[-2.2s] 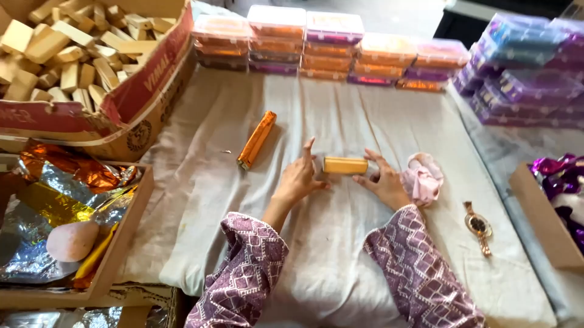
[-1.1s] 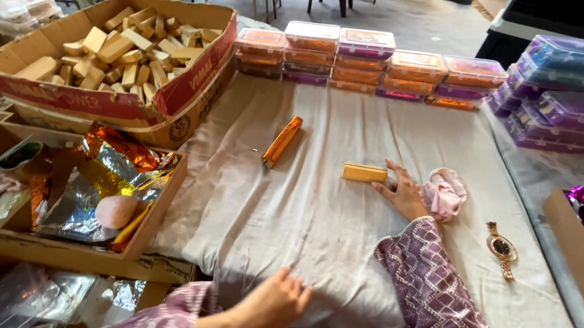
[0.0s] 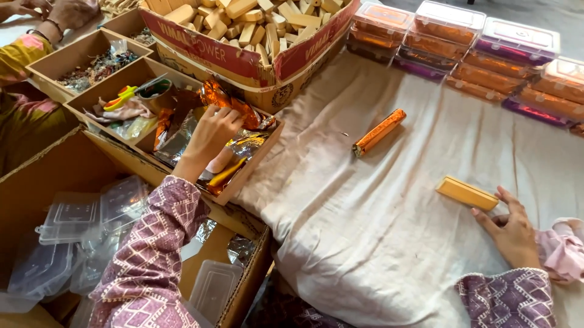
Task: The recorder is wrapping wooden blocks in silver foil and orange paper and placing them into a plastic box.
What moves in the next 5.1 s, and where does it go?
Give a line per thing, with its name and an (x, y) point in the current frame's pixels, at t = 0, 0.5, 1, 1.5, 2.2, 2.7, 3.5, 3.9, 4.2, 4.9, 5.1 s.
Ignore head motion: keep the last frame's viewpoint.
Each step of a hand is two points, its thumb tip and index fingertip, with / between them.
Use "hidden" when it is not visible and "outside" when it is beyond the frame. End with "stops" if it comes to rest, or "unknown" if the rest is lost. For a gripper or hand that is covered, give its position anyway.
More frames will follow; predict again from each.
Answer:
silver and orange foil sheet: (235, 106) (246, 115) (250, 117) (247, 112) (241, 97) (243, 111) (232, 99) (232, 99) (232, 97) (222, 95) (209, 78)
round pink stone: (220, 159) (220, 159) (220, 159) (220, 159) (220, 159) (220, 159) (221, 149) (222, 148) (219, 146) (200, 114) (210, 114)
left hand: (229, 125)/(235, 120) (241, 129)/(236, 124) (249, 105)/(241, 100) (249, 97)/(246, 93) (228, 109)/(232, 110) (229, 88)/(232, 88) (246, 159)/(221, 126) (234, 162)/(222, 140) (240, 157)/(213, 133) (222, 126)/(189, 99) (228, 127)/(200, 98)
right hand: (475, 213)/(503, 188) (474, 215)/(502, 190) (474, 215)/(502, 191) (475, 216)/(502, 191) (472, 216)/(500, 192) (472, 216)/(500, 192) (468, 163)/(469, 162) (279, 96)/(284, 94) (252, 108)/(256, 88) (254, 97)/(259, 90) (251, 92)/(254, 88)

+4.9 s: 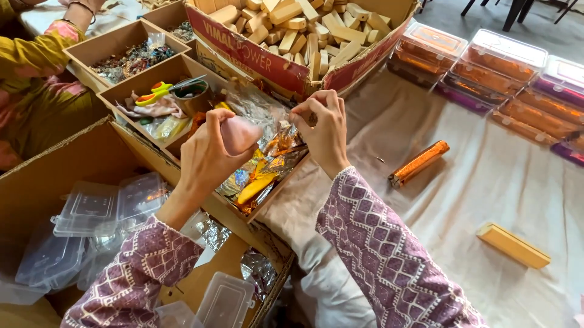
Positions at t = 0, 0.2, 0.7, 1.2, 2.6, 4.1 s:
silver and orange foil sheet: (260, 111) (250, 93) (276, 86) (373, 104) (450, 234) (472, 224)
round pink stone: (240, 134) (249, 134) (258, 135) hidden (252, 157) (252, 157)
left hand: (256, 143)/(226, 113) (262, 145)/(238, 113) (268, 146)/(249, 113) (258, 154)/(236, 121) (417, 252)/(433, 222) (441, 259)/(440, 230)
right hand: (292, 117)/(298, 110) (290, 112)/(293, 107) (338, 89)/(338, 86) (460, 105)/(463, 108) (490, 260)/(512, 240) (514, 253)/(536, 241)

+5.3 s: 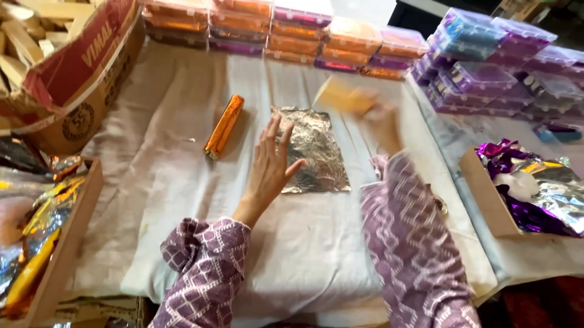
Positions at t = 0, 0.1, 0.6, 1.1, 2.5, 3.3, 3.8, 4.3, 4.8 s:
pair of wooden blocks: (345, 97) (316, 153) (332, 175) (328, 174) (320, 169) (316, 165) (316, 167) stops
left hand: (310, 161)/(288, 119) (312, 166)/(301, 125) (322, 192)/(330, 157) (322, 185)/(330, 156) (318, 181)/(323, 152) (311, 180)/(313, 145) (303, 178)/(295, 144) (305, 185)/(303, 164) (311, 194)/(314, 163)
right hand: (351, 112)/(358, 95) (321, 161)/(319, 142) (484, 202)/(492, 196) (487, 249)/(492, 250) outside (312, 184)/(326, 146) (325, 179)/(326, 156) stops

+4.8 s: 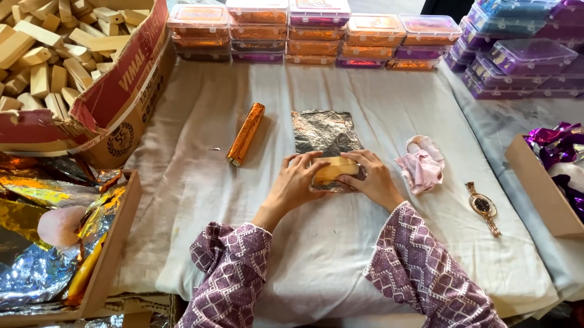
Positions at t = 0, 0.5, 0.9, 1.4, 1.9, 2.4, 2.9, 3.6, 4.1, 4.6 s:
silver and orange foil sheet: (327, 144) (327, 144) (327, 144) (327, 144) (327, 144) (327, 144) (327, 142) (328, 141) (334, 154) (331, 155)
left hand: (328, 193)/(328, 162) (324, 177)/(320, 151) (323, 181)/(319, 150) (334, 200)/(327, 155) (334, 198)/(330, 166) (328, 195)/(331, 163) (333, 192)/(332, 175) (329, 182)/(327, 156) (321, 182)/(321, 167) (324, 184)/(321, 170)
right hand: (341, 179)/(344, 153) (344, 179)/(343, 153) (343, 179)/(344, 152) (343, 179)/(344, 152) (343, 178)/(344, 153) (343, 177)/(344, 153) (343, 178)/(344, 153) (343, 179)/(344, 154) (344, 182)/(347, 168) (345, 176)/(343, 170)

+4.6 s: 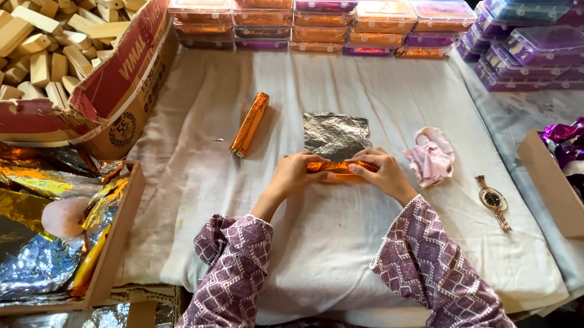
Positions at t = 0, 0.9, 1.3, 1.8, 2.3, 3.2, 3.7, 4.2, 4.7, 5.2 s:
left hand: (330, 177)/(327, 161) (333, 183)/(337, 160) (332, 172)/(335, 155) (333, 175)/(331, 158) (331, 175)/(326, 151) (330, 169)/(324, 145) (330, 165)/(322, 151) (325, 163)/(312, 154) (323, 171)/(321, 147) (322, 168)/(319, 153)
right hand: (351, 169)/(350, 162) (354, 162)/(352, 157) (346, 173)/(351, 156) (347, 174)/(349, 157) (348, 172)/(351, 148) (346, 170)/(351, 145) (346, 173)/(350, 147) (343, 172)/(348, 147) (344, 172)/(346, 145) (345, 169)/(353, 145)

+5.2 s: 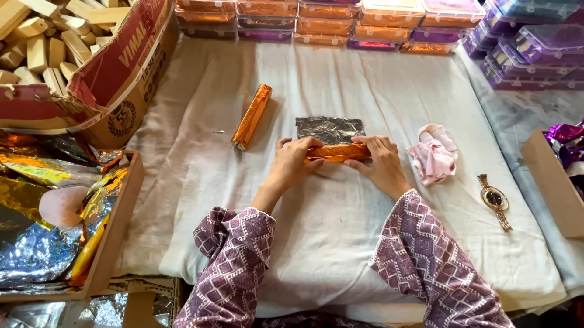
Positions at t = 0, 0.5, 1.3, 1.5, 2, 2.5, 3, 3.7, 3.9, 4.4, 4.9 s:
silver and orange foil sheet: (333, 142) (334, 145) (333, 148) (332, 148) (332, 147) (334, 148) (333, 149) (337, 149) stops
left hand: (323, 161)/(320, 146) (322, 163)/(320, 148) (323, 162)/(318, 149) (324, 163)/(316, 148) (319, 148)/(304, 131) (318, 141)/(292, 123) (327, 155)/(320, 143) (325, 154)/(325, 133) (325, 154)/(325, 146) stops

